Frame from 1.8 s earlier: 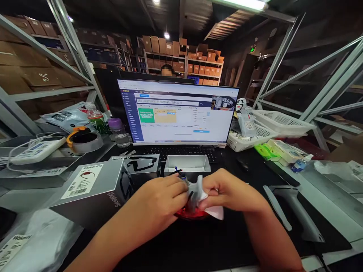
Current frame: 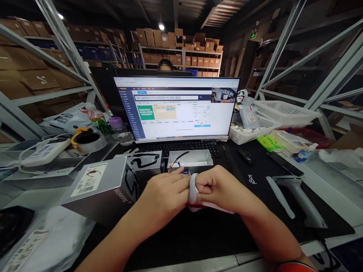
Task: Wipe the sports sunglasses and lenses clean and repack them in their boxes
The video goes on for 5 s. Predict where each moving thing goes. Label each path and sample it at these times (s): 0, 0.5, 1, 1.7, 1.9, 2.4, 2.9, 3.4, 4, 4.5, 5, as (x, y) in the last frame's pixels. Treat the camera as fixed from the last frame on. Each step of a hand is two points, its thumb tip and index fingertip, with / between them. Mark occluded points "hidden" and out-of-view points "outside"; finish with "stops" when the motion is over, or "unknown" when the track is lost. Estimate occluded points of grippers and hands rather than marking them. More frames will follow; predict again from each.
red sports sunglasses: (186, 181) (200, 198) (197, 198) (190, 203) (190, 204) (178, 188) (182, 192) (172, 179) (188, 156) (193, 160) (194, 169)
white cleaning cloth: (196, 193) (229, 157) (221, 176) (205, 201) (207, 197) (188, 197) (227, 156) (242, 161) (187, 176) (202, 175) (205, 178)
left hand: (193, 193)/(193, 197) (186, 192)/(193, 193) (184, 192)/(186, 194) (191, 199)/(191, 198) (186, 198)/(186, 197) (186, 192)/(188, 193) (170, 190)/(171, 191) (163, 178)/(159, 179) (174, 173)/(178, 165) (192, 184)/(197, 176) (191, 183)/(195, 177)
right hand: (191, 201)/(216, 189) (237, 144)/(240, 153) (237, 192)/(249, 179) (192, 193)/(208, 191) (201, 208)/(220, 191) (188, 205)/(205, 201) (231, 164)/(231, 158) (244, 154)/(250, 162) (181, 177)/(195, 180) (207, 154)/(221, 166) (202, 165)/(217, 167)

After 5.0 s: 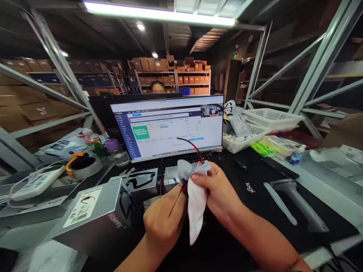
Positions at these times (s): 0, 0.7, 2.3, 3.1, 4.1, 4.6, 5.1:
red sports sunglasses: (185, 184) (192, 175) (182, 181) hidden (174, 211) (156, 183) (169, 179)
white cleaning cloth: (195, 193) (199, 185) (190, 187) (190, 194) (203, 215) (231, 158) (226, 164)
left hand: (184, 199)/(187, 193) (187, 198)/(192, 190) (179, 193)/(183, 187) (175, 201)/(182, 175) (165, 206)/(172, 190) (144, 189)/(141, 176) (156, 185)/(153, 175)
right hand: (190, 180)/(207, 180) (200, 162)/(203, 162) (189, 175)/(198, 176) (182, 196)/(205, 199) (201, 228)/(222, 198) (225, 147)/(231, 146) (202, 177)/(194, 162)

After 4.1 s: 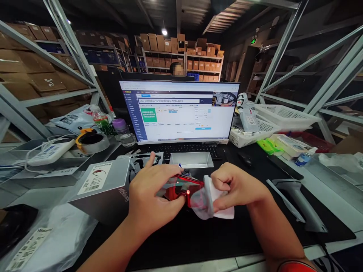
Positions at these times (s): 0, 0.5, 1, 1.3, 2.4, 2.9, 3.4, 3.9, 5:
red sports sunglasses: (184, 193) (166, 165) (179, 163) (184, 169) (230, 101) (224, 103) (195, 141) (198, 156) (221, 134)
white cleaning cloth: (210, 200) (239, 151) (237, 159) (236, 163) stops
translucent protective lens strip: hidden hidden hidden hidden (185, 165) (177, 161) (166, 172) (195, 164) (221, 141)
grey pouch with blue drawstring: (177, 182) (177, 182) (177, 182) (177, 182) (177, 182) (177, 182) (177, 182) (177, 182) (186, 178)
left hand: (175, 187)/(183, 173) (155, 169)/(152, 156) (166, 167)/(163, 157) (176, 175)/(167, 145) (188, 160)/(189, 164) (178, 157)/(179, 156) (167, 148)/(170, 148) (178, 159)/(180, 158) (178, 173)/(182, 176)
right hand: (209, 211)/(232, 187) (236, 139)/(242, 138) (212, 165)/(206, 149) (211, 163)/(203, 159) (251, 127)/(248, 134) (247, 133)/(245, 138) (218, 149)/(217, 154) (217, 162)/(217, 165) (234, 135)/(232, 135)

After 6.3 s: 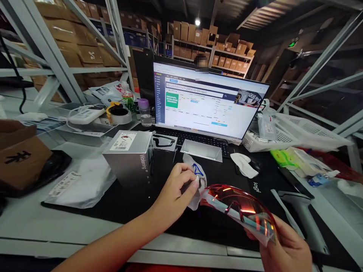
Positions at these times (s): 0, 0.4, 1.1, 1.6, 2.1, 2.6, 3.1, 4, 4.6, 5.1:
red sports sunglasses: (238, 207) (235, 208) (217, 204) (207, 191) (201, 192) hidden hidden hidden hidden hidden
translucent protective lens strip: (235, 217) (232, 215) (215, 211) (202, 201) hidden hidden hidden hidden hidden hidden
grey pouch with blue drawstring: (195, 180) (194, 175) (195, 171) (194, 169) (191, 170) (186, 168) (189, 176) (191, 170) (184, 173) (176, 162)
left hand: (197, 181)/(198, 189) (201, 184)/(200, 193) (209, 192)/(208, 203) (198, 183)/(199, 191) (189, 179)/(190, 188) (192, 190)/(195, 195) (185, 183)/(195, 161) (189, 175)/(189, 166) (184, 175)/(184, 165) (175, 166)/(181, 165)
right hand: (254, 222)/(256, 214) (254, 225)/(255, 221) (225, 212)/(221, 208) (214, 198)/(209, 197) (210, 191)/(204, 192) (198, 180)/(192, 177) (198, 204)/(208, 174) (198, 163)/(200, 162) (201, 178)/(192, 172) (188, 178)/(192, 181)

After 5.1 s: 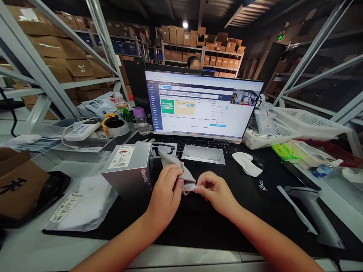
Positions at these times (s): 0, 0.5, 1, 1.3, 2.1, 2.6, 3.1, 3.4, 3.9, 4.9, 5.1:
grey pouch with blue drawstring: (179, 171) (176, 180) (169, 185) (172, 190) (183, 194) (197, 172) (194, 167) (189, 166) (202, 152) (204, 196) (204, 194)
black glasses case: (206, 199) (206, 199) (206, 199) (206, 199) (206, 199) (206, 199) (206, 199) (206, 199) (202, 187) (202, 209) (205, 206)
left hand: (179, 176)/(184, 175) (181, 196)/(188, 194) (172, 207)/(181, 208) (170, 215)/(179, 210) (169, 234)/(161, 246) (177, 206)/(179, 215) (185, 182)/(190, 186) (181, 172)/(182, 177) (192, 196)/(189, 180) (200, 217)/(196, 199) (196, 215)/(195, 194)
right hand: (193, 187)/(197, 189) (193, 194)/(196, 198) (187, 204)/(189, 207) (190, 207)/(193, 209) (232, 172)/(234, 169) (240, 163)/(247, 150) (203, 189)/(184, 168) (203, 178)/(188, 168) (210, 162)/(209, 147) (209, 207)/(194, 188) (216, 204)/(203, 186)

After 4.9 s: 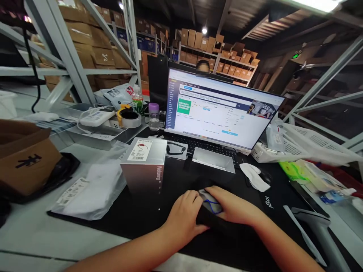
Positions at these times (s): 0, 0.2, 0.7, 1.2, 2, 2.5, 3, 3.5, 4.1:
black glasses case: (210, 216) (212, 214) (221, 212) (226, 216) (224, 214) (214, 204) (214, 206) (212, 209) (212, 205)
left hand: (205, 225)/(203, 205) (200, 221)/(202, 200) (199, 210)/(208, 191) (200, 209)/(205, 191) (200, 215)/(215, 191) (201, 214)/(206, 178) (202, 216)/(203, 177) (202, 217)/(205, 179) (203, 218)/(204, 181)
right hand: (216, 216)/(202, 193) (226, 214)/(214, 193) (227, 239)/(228, 208) (243, 226)/(241, 215) (230, 220)/(238, 203) (222, 223)/(224, 186) (225, 220)/(224, 195) (214, 231)/(214, 213) (214, 220)/(222, 193)

